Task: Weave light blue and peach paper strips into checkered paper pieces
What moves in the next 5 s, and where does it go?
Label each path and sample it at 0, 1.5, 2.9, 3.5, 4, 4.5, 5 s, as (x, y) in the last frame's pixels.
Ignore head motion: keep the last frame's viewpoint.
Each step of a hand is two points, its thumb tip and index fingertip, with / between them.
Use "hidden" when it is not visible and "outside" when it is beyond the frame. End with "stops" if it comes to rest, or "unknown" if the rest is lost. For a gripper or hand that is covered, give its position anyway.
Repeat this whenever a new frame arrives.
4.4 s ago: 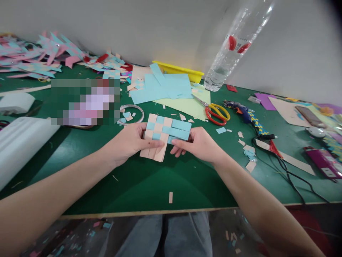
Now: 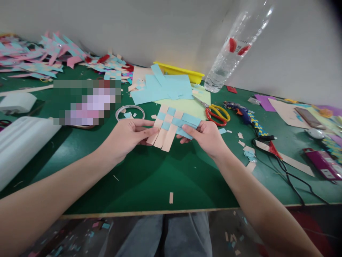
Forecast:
woven light blue and peach paper piece: (172, 126) (162, 146) (159, 158) (159, 158) (158, 157) (161, 141) (160, 138)
left hand: (161, 130)/(158, 127) (166, 144)/(163, 138) (167, 143)/(165, 142) (166, 146)/(165, 143) (167, 145)/(164, 141) (167, 142)/(164, 130) (166, 144)/(162, 132)
right hand: (182, 126)/(178, 128) (173, 145)/(169, 148) (171, 144)/(177, 150) (171, 145)/(178, 151) (170, 151)/(172, 153) (174, 142)/(173, 142) (172, 142)/(171, 142)

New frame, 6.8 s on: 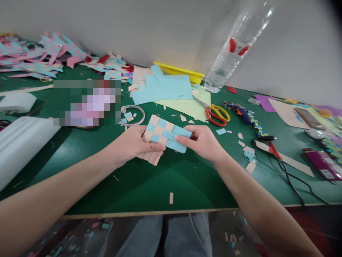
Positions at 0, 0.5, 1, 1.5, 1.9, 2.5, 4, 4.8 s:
woven light blue and peach paper piece: (163, 137) (168, 127) (173, 153) (166, 149) (165, 160) (166, 140) (168, 138) (168, 137)
left hand: (167, 147)/(163, 140) (163, 134)/(158, 138) (167, 153)/(161, 154) (162, 132)/(158, 138) (167, 140)/(166, 135) (167, 141)/(164, 132) (170, 157)/(174, 141) (170, 155)/(174, 143)
right hand: (173, 141)/(178, 142) (179, 130)/(181, 136) (176, 138)/(176, 134) (174, 139)/(178, 137) (169, 148)/(172, 149) (174, 137)/(175, 135) (179, 134)/(177, 133) (180, 135)/(176, 133)

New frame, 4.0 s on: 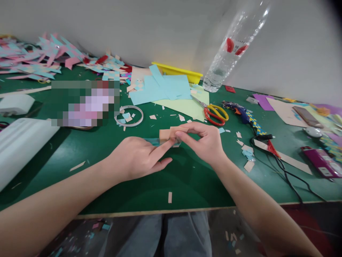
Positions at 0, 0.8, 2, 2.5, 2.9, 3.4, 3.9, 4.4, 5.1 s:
woven light blue and peach paper piece: (166, 138) (166, 137) (166, 134) (165, 134) (166, 135) (166, 140) (166, 139) (168, 138) (171, 148)
left hand: (168, 157)/(172, 141) (168, 155)/(172, 142) (168, 154)/(173, 138) (168, 155)/(174, 140) (167, 141)/(165, 122) (167, 145)/(164, 132) (167, 143)/(161, 141) (165, 144)/(158, 141) (167, 152)/(163, 150)
right hand: (176, 134)/(174, 132) (178, 134)/(174, 133) (179, 132)/(175, 131) (181, 131)/(176, 130) (181, 130)/(176, 129) (179, 132)/(176, 129) (171, 144)/(169, 138) (173, 139)/(170, 136) (171, 139)/(183, 141)

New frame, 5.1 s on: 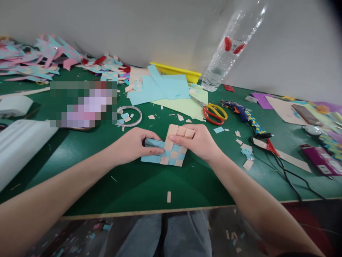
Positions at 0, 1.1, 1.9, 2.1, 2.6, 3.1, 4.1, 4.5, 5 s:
woven light blue and peach paper piece: (169, 148) (169, 138) (166, 132) (167, 134) (167, 134) (167, 133) (158, 139) (159, 137) (161, 141)
left hand: (166, 152)/(161, 150) (163, 135)/(160, 122) (158, 134)/(155, 136) (160, 135)/(158, 136) (159, 134)/(156, 141) (163, 139)/(162, 136) (164, 136)/(156, 141) (159, 128)/(158, 123) (162, 137)/(160, 133)
right hand: (169, 138)/(181, 141) (175, 130)/(180, 133) (173, 135)/(172, 130) (172, 136)/(171, 135) (172, 136)/(171, 135) (172, 137)/(170, 137) (168, 141)/(164, 143) (169, 138)/(167, 141) (166, 142)/(169, 146)

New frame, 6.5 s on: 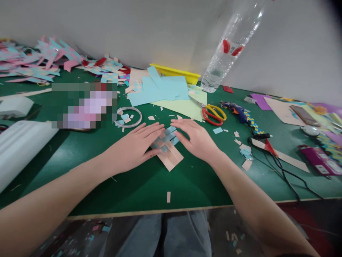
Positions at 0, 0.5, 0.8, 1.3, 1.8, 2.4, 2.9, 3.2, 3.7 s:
thin white tape roll: (128, 117) (128, 117) (128, 117) (127, 117) (139, 113) (147, 117) (153, 129) (151, 132) (148, 131)
left hand: (163, 151)/(165, 132) (163, 164)/(174, 140) (163, 157)/(171, 136) (134, 126)/(130, 126) (141, 125)/(141, 127) (149, 131)/(149, 133) (156, 144)/(154, 147) (156, 146)/(154, 147) (158, 142)/(151, 147)
right hand: (177, 132)/(171, 126) (179, 133)/(171, 129) (184, 129)/(174, 124) (183, 128)/(176, 126) (173, 138)/(166, 133) (168, 147)/(161, 139) (168, 143)/(170, 139) (167, 145)/(171, 141) (166, 145)/(167, 141)

